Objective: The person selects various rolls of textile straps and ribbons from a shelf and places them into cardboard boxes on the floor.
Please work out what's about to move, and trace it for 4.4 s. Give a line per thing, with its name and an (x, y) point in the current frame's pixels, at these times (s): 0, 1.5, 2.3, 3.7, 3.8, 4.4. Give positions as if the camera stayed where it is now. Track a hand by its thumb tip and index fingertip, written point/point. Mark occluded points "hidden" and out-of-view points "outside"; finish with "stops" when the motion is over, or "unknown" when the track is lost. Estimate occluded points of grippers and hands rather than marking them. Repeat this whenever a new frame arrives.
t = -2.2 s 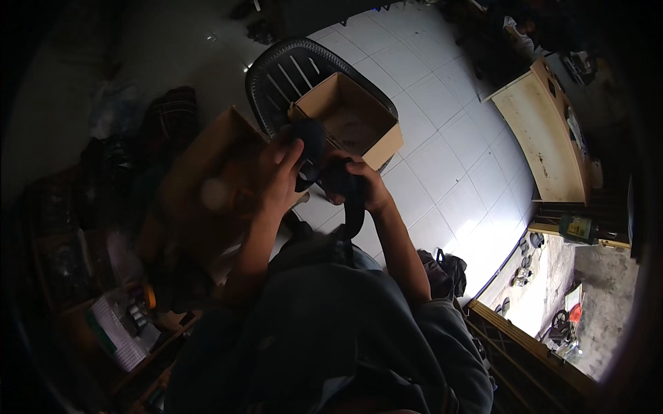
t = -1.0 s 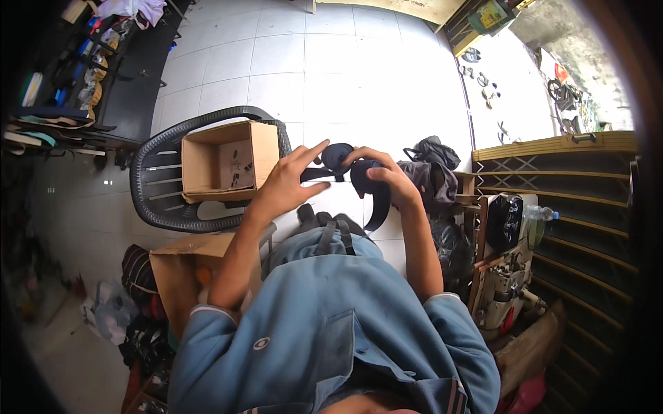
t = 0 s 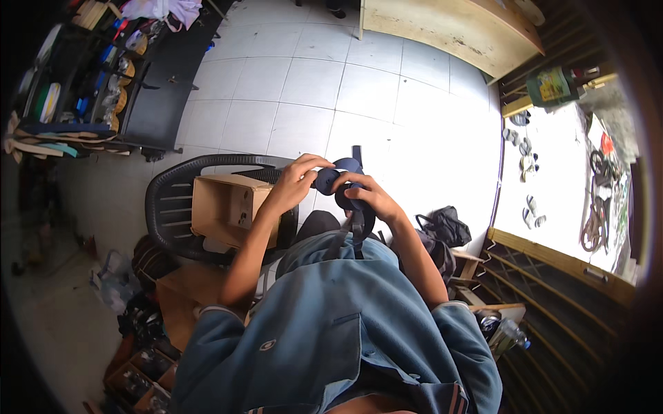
dark navy webbing roll: (328, 180) (231, 10) outside outside outside outside
dark navy webbing roll: (352, 197) (253, 7) outside outside stops
left hand: (318, 171)/(329, 164) (225, 8)/(228, 13) (211, 3)/outside outside outside outside
right hand: (347, 193)/(336, 193) (244, 3)/(242, 15) outside outside stops

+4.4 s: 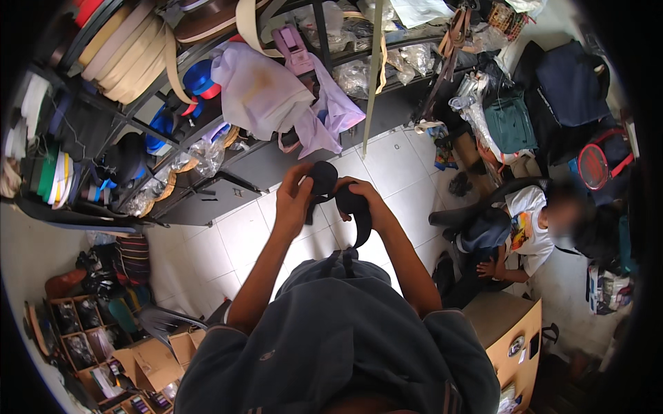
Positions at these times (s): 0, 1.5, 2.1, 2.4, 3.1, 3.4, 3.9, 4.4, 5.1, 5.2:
dark navy webbing roll: (322, 177) (303, 153) (286, 142) (286, 126) (321, 114) (327, 114) (319, 112) (312, 120) (299, 106) (302, 110)
dark navy webbing roll: (351, 199) (327, 162) (323, 144) (322, 122) (346, 126) (356, 119) (346, 120) (334, 129) (331, 122) (326, 127)
left hand: (311, 180)/(309, 165) (292, 152)/(279, 130) (283, 146)/(287, 133) (282, 130)/(288, 113) (321, 132)/(313, 109) (320, 133)/(321, 113) (304, 101)/(296, 90) (310, 126)/(307, 116) (292, 109)/(291, 98) (295, 112)/(291, 99)
right hand: (352, 187)/(335, 191) (326, 155)/(316, 162) (319, 137)/(313, 145) (317, 115)/(314, 127) (343, 117)/(333, 124) (351, 113)/(335, 114) (342, 115)/(331, 119) (329, 127)/(319, 128) (325, 113)/(316, 126) (321, 115)/(313, 128)

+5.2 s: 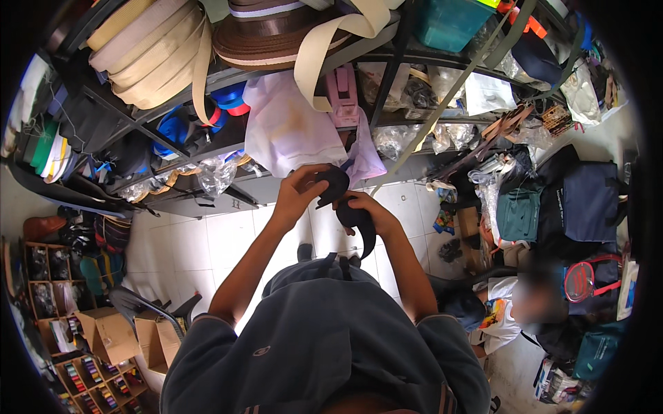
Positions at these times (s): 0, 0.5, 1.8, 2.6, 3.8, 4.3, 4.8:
dark navy webbing roll: (333, 183) (322, 184) (285, 173) (267, 164) (275, 193) (286, 191) (279, 161)
dark navy webbing roll: (352, 212) (354, 210) (301, 190) outside outside outside outside
left hand: (325, 184)/(325, 165) (323, 203)/(316, 173) (278, 181)/(282, 159) (250, 170)/(266, 151) (265, 194)/(275, 179) (276, 192)/(287, 176) (270, 166)/(277, 143)
right hand: (352, 200)/(338, 206) (352, 197)/(341, 199) (302, 200)/(310, 176) outside outside outside (282, 184)/(294, 145)

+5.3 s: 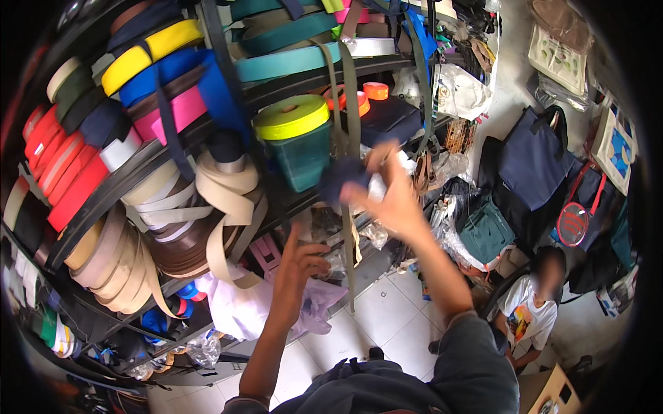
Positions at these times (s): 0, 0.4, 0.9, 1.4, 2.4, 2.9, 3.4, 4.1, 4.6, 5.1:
dark navy webbing roll: (344, 182) (379, 26) (372, 24) hidden hidden hidden hidden hidden hidden hidden
left hand: (296, 262)/(305, 231) (345, 261)/(353, 247) (298, 322)/(303, 309) (270, 411)/(273, 397) unknown
right hand: (344, 189)/(374, 164) (363, 25)/(391, 17) (366, 26)/(385, 16) (349, 59)/(372, 35) outside unknown

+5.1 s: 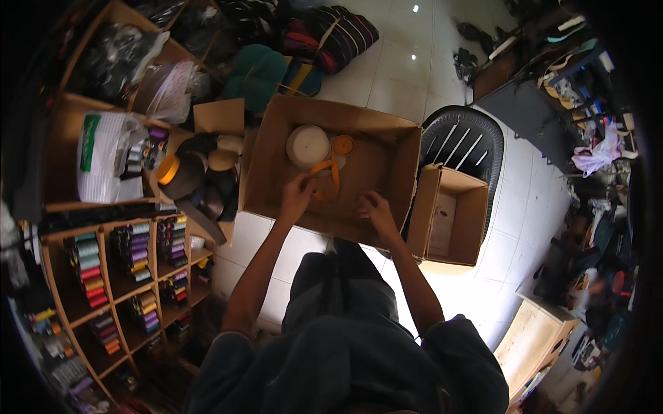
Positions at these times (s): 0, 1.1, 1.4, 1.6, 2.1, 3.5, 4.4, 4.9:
orange webbing roll: (342, 144) (358, 154) (371, 196) (414, 253) (441, 393) (548, 353) (577, 297) (587, 259)
left hand: (313, 184)/(310, 177) (352, 161)/(353, 147) (370, 215)/(380, 178) (398, 271)/(427, 237) (444, 395)/(455, 379) (544, 355)/(547, 343) (578, 299)/(579, 284) (586, 263)/(585, 251)
right hand: (360, 198)/(357, 197) (366, 213)/(370, 209) (365, 208)/(378, 198) (412, 254)/(417, 238) (447, 391)/(450, 380) (547, 359)/(550, 356) (578, 303)/(571, 296) (583, 273)/(586, 263)

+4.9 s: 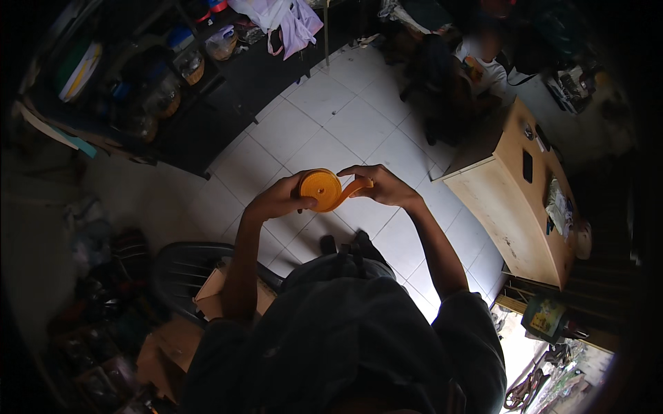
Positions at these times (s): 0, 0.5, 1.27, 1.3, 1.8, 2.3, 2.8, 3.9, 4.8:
orange webbing roll: (319, 190) (328, 132) (356, 62) (358, 61) (345, 16) (320, 4) outside outside outside
left hand: (318, 205)/(317, 176) (319, 138)/(321, 100) (350, 60)/(342, 45) (351, 57)/(342, 38) (339, 14)/(334, 16) (311, 4)/(307, 4) outside outside outside
right hand: (352, 197)/(342, 178) (334, 115)/(331, 98) (358, 61)/(355, 53) (359, 59)/(356, 51) (346, 15)/(347, 8) (322, 2)/outside outside outside outside

